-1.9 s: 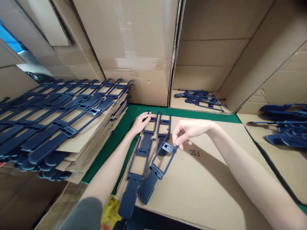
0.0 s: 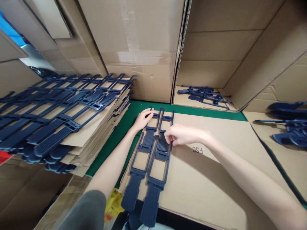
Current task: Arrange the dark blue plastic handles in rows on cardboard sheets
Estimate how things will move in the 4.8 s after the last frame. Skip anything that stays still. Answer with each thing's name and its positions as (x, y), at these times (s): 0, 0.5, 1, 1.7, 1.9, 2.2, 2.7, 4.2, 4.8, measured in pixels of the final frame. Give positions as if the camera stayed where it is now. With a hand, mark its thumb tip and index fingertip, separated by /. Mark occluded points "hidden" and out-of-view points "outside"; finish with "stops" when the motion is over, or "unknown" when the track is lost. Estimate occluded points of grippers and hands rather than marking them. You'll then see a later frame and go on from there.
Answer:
dark blue plastic handle: hidden hidden hidden (204, 99) (203, 101) (207, 98) (209, 78) (195, 142) (192, 140)
left hand: (154, 113)/(157, 114) (154, 114)/(157, 113) (153, 113)/(155, 108) (173, 157)/(176, 133) (173, 159)/(176, 138) (170, 159)/(174, 139) (173, 143)/(172, 122) (170, 140)/(171, 126) (170, 140)/(170, 126)
right hand: (175, 143)/(171, 146) (176, 141)/(172, 146) (178, 138)/(174, 140) (215, 109)/(214, 102) (214, 107)/(211, 104) (219, 102)/(215, 100) (209, 94)/(206, 89) (197, 127)/(189, 124) unknown

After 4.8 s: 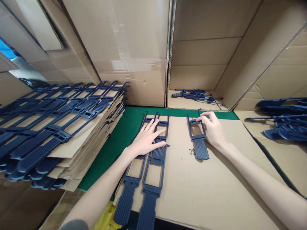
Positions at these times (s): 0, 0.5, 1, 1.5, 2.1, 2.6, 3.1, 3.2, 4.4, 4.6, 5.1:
dark blue plastic handle: (188, 142) (187, 140) (190, 138) (181, 137) (177, 138) stops
dark blue plastic handle: hidden hidden hidden hidden hidden hidden (200, 97) (198, 95) (239, 146) (217, 158) (184, 177)
left hand: (166, 144)/(166, 130) (165, 143)/(166, 129) (165, 143)/(166, 129) (165, 143)/(166, 129) (165, 143)/(166, 130) (165, 143)/(162, 124) (164, 144)/(162, 126) (164, 144)/(162, 126) (166, 143)/(164, 129) stops

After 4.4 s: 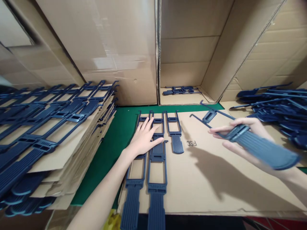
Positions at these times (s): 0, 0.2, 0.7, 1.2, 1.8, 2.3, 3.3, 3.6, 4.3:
dark blue plastic handle: (233, 130) (216, 144) (188, 168) (188, 169) (186, 173) (186, 178) (184, 179) (183, 178) (180, 177)
right hand: (225, 143)/(231, 127) (222, 157)/(213, 144) (197, 169)/(192, 174) (205, 181)/(187, 164) (188, 154)/(182, 148) (185, 157)/(183, 157) (175, 157)/(173, 130) (172, 157)/(168, 132) (170, 156)/(165, 133)

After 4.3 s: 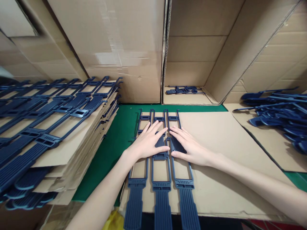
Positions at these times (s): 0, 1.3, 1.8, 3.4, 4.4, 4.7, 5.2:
dark blue plastic handle: hidden hidden (181, 90) (206, 126) (197, 125) (193, 130) (191, 128)
left hand: (170, 150)/(168, 129) (168, 148)/(167, 128) (167, 148)/(167, 128) (173, 144)/(173, 126) (178, 139)/(183, 126) stops

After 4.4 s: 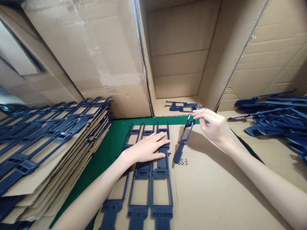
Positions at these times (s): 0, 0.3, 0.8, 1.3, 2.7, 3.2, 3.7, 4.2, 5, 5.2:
dark blue plastic handle: (183, 141) (181, 145) (183, 142) (182, 144) (177, 147) stops
dark blue plastic handle: hidden hidden hidden hidden (194, 159) (192, 179) (198, 191) (201, 198) (196, 200) (198, 199)
left hand: (165, 156)/(171, 142) (165, 156)/(171, 142) (166, 156)/(172, 142) (166, 157)/(171, 142) (176, 153)/(179, 129) (190, 171)/(184, 173) (160, 172)/(167, 157) (162, 176)/(171, 161) (166, 185)/(177, 153) (167, 184)/(177, 153)
right hand: (200, 118)/(192, 121) (181, 129)/(176, 126) (179, 128)/(176, 127) (175, 132)/(171, 129) (198, 142)/(191, 148) (200, 169)/(200, 163) (200, 182)/(202, 173) (204, 188)/(206, 178) (190, 181)/(185, 163) (191, 178)/(188, 165)

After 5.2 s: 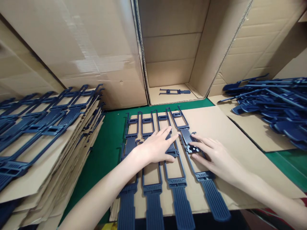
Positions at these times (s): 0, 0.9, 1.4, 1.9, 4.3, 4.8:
dark blue plastic handle: (201, 169) (200, 168) (196, 160) stops
bunch of dark blue plastic handles: hidden hidden hidden hidden (280, 75) (289, 56)
right hand: (194, 154)/(189, 144) (187, 138)/(183, 131) (178, 131)/(173, 126) (233, 99)/(228, 89) (284, 82)/(289, 74) (291, 69)/(285, 54)

